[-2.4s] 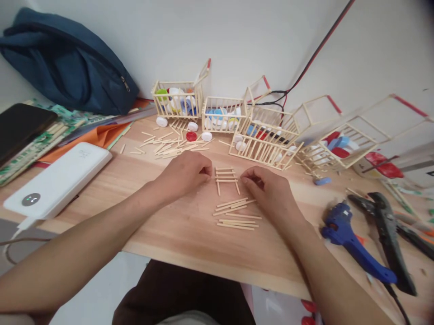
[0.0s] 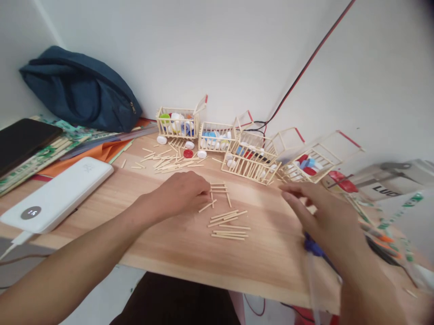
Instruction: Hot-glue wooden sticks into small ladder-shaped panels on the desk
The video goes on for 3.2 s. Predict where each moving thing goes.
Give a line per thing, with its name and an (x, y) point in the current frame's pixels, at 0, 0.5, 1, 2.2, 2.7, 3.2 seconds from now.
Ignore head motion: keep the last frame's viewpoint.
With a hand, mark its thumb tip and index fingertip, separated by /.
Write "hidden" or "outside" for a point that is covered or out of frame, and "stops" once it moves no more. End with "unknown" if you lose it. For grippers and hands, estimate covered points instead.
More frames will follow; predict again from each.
blue hot glue gun: (314, 246) (320, 247) (388, 246) (265, 200) stops
left hand: (205, 198)/(202, 205) (184, 203)/(185, 207) (195, 175)/(200, 177) (219, 199)/(223, 180) stops
right hand: (286, 198)/(282, 195) (331, 265)/(332, 259) (355, 248)/(351, 248) (264, 204)/(260, 222) stops

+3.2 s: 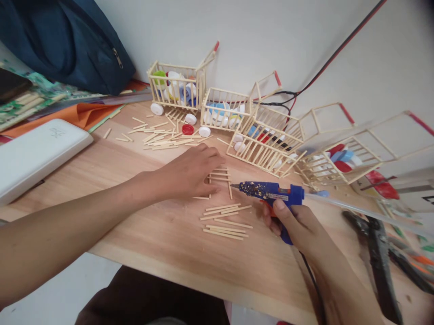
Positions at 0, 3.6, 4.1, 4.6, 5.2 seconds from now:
blue hot glue gun: (275, 196) (276, 196) (275, 196) (290, 193) (316, 225)
left hand: (219, 188)/(226, 168) (228, 182)/(222, 185) unknown
right hand: (274, 201)/(267, 221) (272, 207)/(278, 231) (271, 205)/(276, 229) (286, 203)/(282, 224) (302, 230)/(305, 225)

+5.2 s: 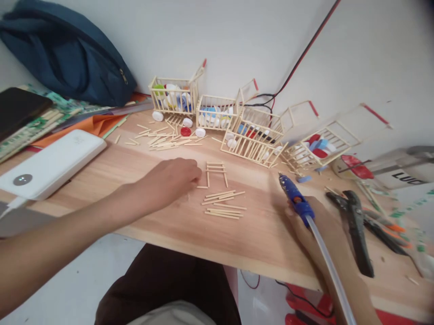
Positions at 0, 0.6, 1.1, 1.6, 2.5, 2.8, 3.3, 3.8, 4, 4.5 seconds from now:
blue hot glue gun: (297, 200) (333, 205) (319, 211) (312, 217) stops
small ladder-shaped stick panel: (216, 172) (220, 170) (225, 172) (226, 170) (221, 171) stops
short wooden stick: (201, 187) (210, 183) hidden hidden (220, 172) (221, 172) (221, 174) (221, 174) (222, 175) hidden
left hand: (194, 179)/(193, 185) (206, 181)/(210, 185) (218, 171)/(218, 178) (215, 173)/(219, 177) (214, 172)/(216, 177) (214, 174)/(216, 179) stops
right hand: (286, 206)/(290, 204) (324, 216)/(304, 211) (315, 222)/(322, 212) (301, 211)/(293, 199) (238, 192)/(229, 183) (237, 192)/(229, 183) (237, 193)/(229, 182) (238, 193)/(229, 183) (238, 194)/(229, 182) (231, 194)/(227, 174)

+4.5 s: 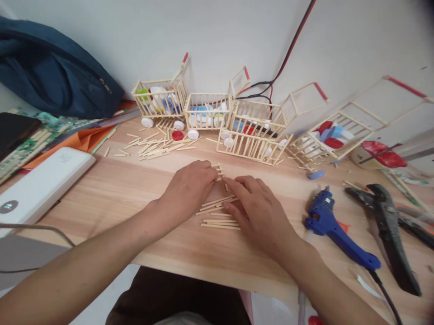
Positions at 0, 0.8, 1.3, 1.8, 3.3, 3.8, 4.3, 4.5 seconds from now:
left hand: (212, 180)/(212, 187) (215, 183)/(212, 188) (214, 182)/(212, 187) (214, 183)/(211, 190) (201, 179)/(199, 184) stops

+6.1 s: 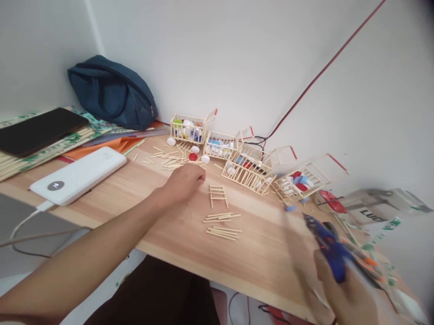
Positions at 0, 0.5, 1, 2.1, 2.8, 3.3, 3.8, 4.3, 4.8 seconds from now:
blue hot glue gun: (330, 247) (267, 199) (245, 201) stops
left hand: (197, 180)/(200, 185) (200, 180)/(206, 181) (203, 185)/(210, 183) (206, 196)/(213, 202) stops
right hand: (312, 254)/(311, 245) (262, 208)/(251, 216) (244, 205)/(241, 221) (242, 203)/(242, 222) (241, 204)/(242, 223) (241, 207)/(245, 225) (241, 206)/(247, 226) stops

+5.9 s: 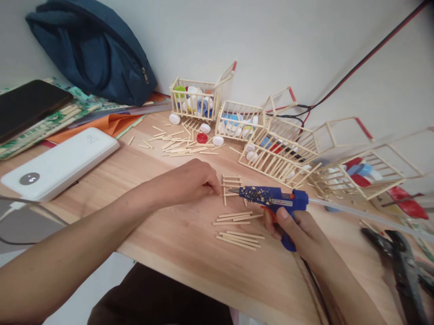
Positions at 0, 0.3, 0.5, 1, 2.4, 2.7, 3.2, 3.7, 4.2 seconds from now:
blue hot glue gun: (277, 200) (293, 202) (331, 224) (331, 246) (336, 257) stops
left hand: (213, 189)/(221, 199) (210, 190)/(217, 197) (214, 199)/(220, 205) (204, 213)/(200, 225) (212, 216)/(224, 210) (213, 216)/(224, 210) (213, 217)/(225, 209) (213, 214)/(225, 210) (217, 215)/(225, 212)
right hand: (275, 210)/(274, 234) (296, 217)/(272, 224) (317, 236)/(315, 227) (338, 263)/(339, 245) (234, 192)/(231, 195) (234, 192)/(231, 195) (236, 193)/(230, 198) (245, 197)/(236, 192) (235, 203)/(229, 194)

